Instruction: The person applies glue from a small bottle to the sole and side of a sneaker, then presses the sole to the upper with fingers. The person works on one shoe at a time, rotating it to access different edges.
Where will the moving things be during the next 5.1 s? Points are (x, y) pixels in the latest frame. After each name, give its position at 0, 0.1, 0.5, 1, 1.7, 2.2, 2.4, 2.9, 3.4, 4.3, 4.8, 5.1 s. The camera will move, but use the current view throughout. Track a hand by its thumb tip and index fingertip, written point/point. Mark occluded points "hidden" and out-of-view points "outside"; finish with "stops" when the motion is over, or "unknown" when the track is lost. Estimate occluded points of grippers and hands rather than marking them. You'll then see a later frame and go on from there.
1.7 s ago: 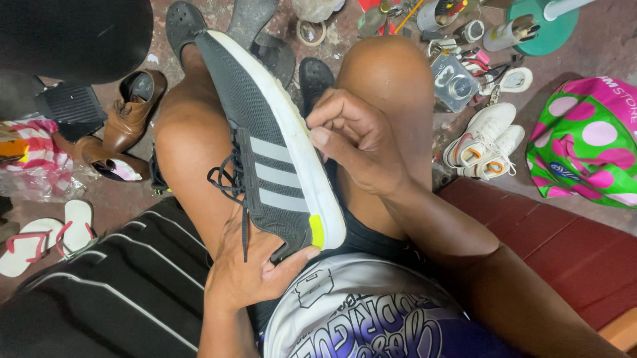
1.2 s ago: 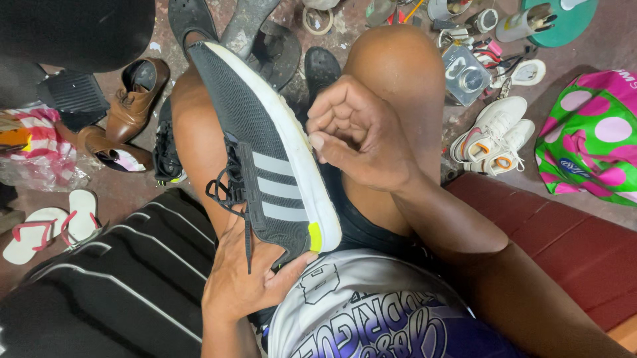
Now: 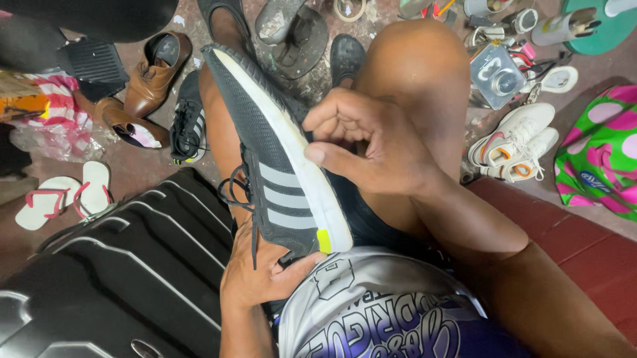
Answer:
dark gray sneaker with white stripes and neon heel: (279, 164) (279, 163) (279, 164) (269, 162) (203, 160) (229, 156) (232, 157) (265, 139) (275, 142) (264, 166) (267, 174) (266, 177)
small translucent glue bottle with nozzle: (387, 35) (387, 35) (387, 35) (387, 35) (387, 35) (396, 29) (392, 29) (480, 8) (350, 178) (362, 170) (358, 149) (351, 151)
left hand: (319, 258)/(313, 230) (321, 258)/(315, 231) (321, 256)/(314, 229) (317, 255)/(303, 244) (295, 228)/(269, 199) (318, 215)/(294, 196) (316, 209)/(290, 184) (325, 204)/(313, 179) (353, 247)/(327, 204) (224, 136)/(211, 130) (224, 136)/(206, 138) (223, 138)/(209, 143)
right hand: (319, 152)/(317, 131) (312, 148)/(309, 131) (312, 150)/(316, 133) (317, 132)/(304, 125) (404, 73)/(406, 67) (394, 25)/(404, 4) (403, 21)/(413, 6) (489, 1)/outside (347, 201)/(332, 177) (357, 191)/(344, 147) (347, 168)/(350, 131) (337, 170)/(337, 136)

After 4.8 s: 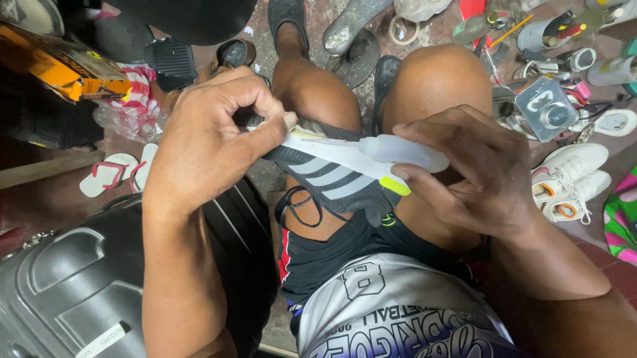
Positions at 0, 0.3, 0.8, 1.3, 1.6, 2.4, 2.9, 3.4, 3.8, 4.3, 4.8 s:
dark gray sneaker with white stripes and neon heel: (320, 164) (319, 166) (316, 164) (316, 163) (319, 164) (334, 160) (335, 155) (339, 150) (345, 143) (330, 159) (328, 158)
small translucent glue bottle with nozzle: (406, 154) (397, 156) (386, 161) (400, 165) (434, 150) (445, 120) (446, 94) (455, 74) (462, 67) (456, 79) (444, 80)
left hand: (288, 122)/(271, 123) (287, 124)/(272, 128) (285, 122)/(272, 123) (285, 120)/(269, 123) (282, 128)/(274, 122) (296, 170)/(285, 124) (296, 156)/(287, 128) (299, 152)/(293, 126) (306, 152)/(311, 123) (263, 177)/(265, 146) (273, 183)/(269, 162)
right hand: (398, 168)/(408, 129) (387, 169)/(396, 132) (378, 173)/(384, 136) (392, 174)/(399, 142) (430, 159)/(445, 123) (462, 146)/(474, 101) (469, 108)/(482, 64) (479, 81)/(476, 55) (483, 77)/(480, 49) (481, 82)/(475, 58) (463, 88)/(457, 58)

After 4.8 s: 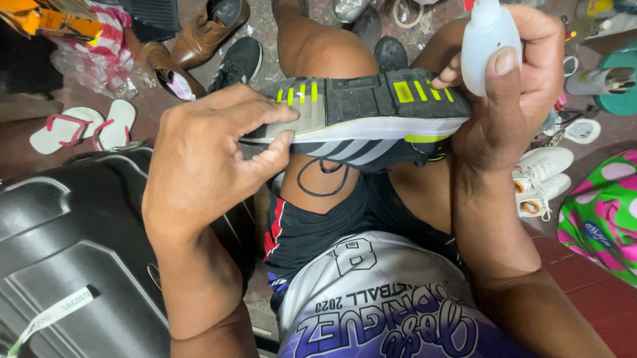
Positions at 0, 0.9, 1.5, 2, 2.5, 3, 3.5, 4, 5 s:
dark gray sneaker with white stripes and neon heel: (348, 119) (352, 116) (364, 107) (363, 106) (361, 111) (363, 107) stops
small translucent glue bottle with nozzle: (490, 48) (487, 49) (481, 52) (480, 53) (465, 131) (430, 140) (426, 134) (475, 97) (448, 73)
left hand: (285, 138)/(284, 114) (289, 133)/(294, 108) (323, 120)/(312, 102) (314, 110)/(307, 100) (309, 114)/(306, 107) (313, 111)/(311, 104) (315, 109)/(311, 101) (322, 107)/(317, 95) (333, 126)/(348, 96)
right hand: (505, 60)/(495, 33) (507, 53)/(493, 39) (497, 55)/(486, 40) (496, 53)/(483, 37) (451, 142)/(483, 106) (409, 156)/(430, 120) (407, 149)/(422, 113) (466, 102)/(489, 78) (444, 79)/(461, 52)

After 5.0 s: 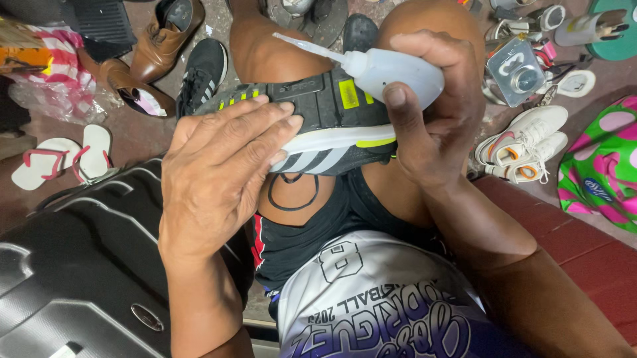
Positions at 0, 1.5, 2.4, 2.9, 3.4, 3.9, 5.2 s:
dark gray sneaker with white stripes and neon heel: (311, 124) (283, 154) (281, 160) (275, 165) (276, 157) (275, 164) (267, 175)
small translucent glue bottle with nozzle: (396, 78) (397, 86) (396, 81) (399, 85) (401, 84) (403, 86) (425, 112)
left hand: (284, 152)/(292, 120) (191, 182)/(142, 152) (192, 182)/(167, 170) (184, 192)/(155, 176) (192, 188)/(162, 186) (183, 181)/(165, 183) (293, 193)/(197, 88)
right hand: (392, 87)/(408, 51) (395, 96)/(405, 59) (399, 94)/(409, 60) (402, 98)/(413, 63) (398, 97)/(414, 59) (403, 104)/(415, 66) (413, 128)/(423, 77)

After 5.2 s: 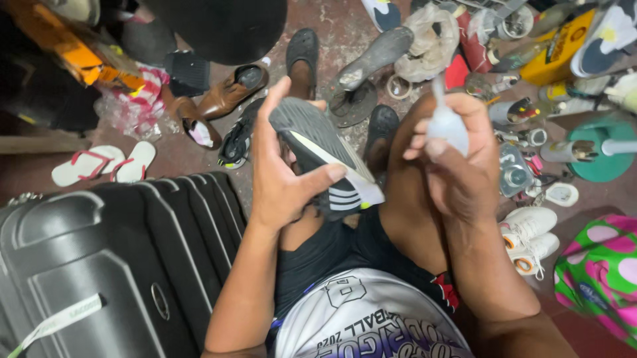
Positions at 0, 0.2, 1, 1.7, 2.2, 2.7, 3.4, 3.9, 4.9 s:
dark gray sneaker with white stripes and neon heel: (320, 157) (342, 160) (364, 156) (372, 161) (375, 158) (373, 162) (376, 160) (332, 131) (341, 124)
small translucent glue bottle with nozzle: (447, 131) (424, 137) (413, 138) (416, 128) (415, 136) (410, 140) (412, 136) (538, 133) (465, 113)
left hand: (340, 171)/(284, 86) (365, 178)/(325, 92) (389, 170)/(347, 91) (393, 170)/(356, 93) (395, 169)/(360, 96) (392, 177)/(357, 103) (390, 179)/(351, 101) (320, 133)/(273, 64) (473, 0)/outside
right hand: (437, 140)/(447, 107) (395, 146)/(414, 122) (390, 147)/(402, 123) (388, 139)/(404, 115) (397, 143)/(407, 122) (392, 146)/(404, 125) (391, 141)/(405, 124) (558, 120)/(532, 115) (458, 105)/(469, 101)

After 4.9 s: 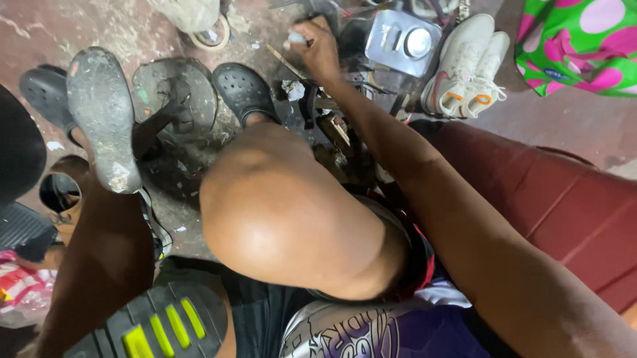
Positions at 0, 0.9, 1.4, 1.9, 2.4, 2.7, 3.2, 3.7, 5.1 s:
dark gray sneaker with white stripes and neon heel: (129, 336) outside outside outside outside outside outside outside outside
small translucent glue bottle with nozzle: (297, 40) (289, 58) (283, 71) hidden hidden hidden hidden hidden hidden
left hand: (86, 35)/outside outside outside outside outside outside outside outside/(137, 315) outside/(139, 323)
right hand: (282, 41)/(287, 25) (305, 104)/(312, 92) (312, 87)/(316, 82) outside outside outside outside outside outside

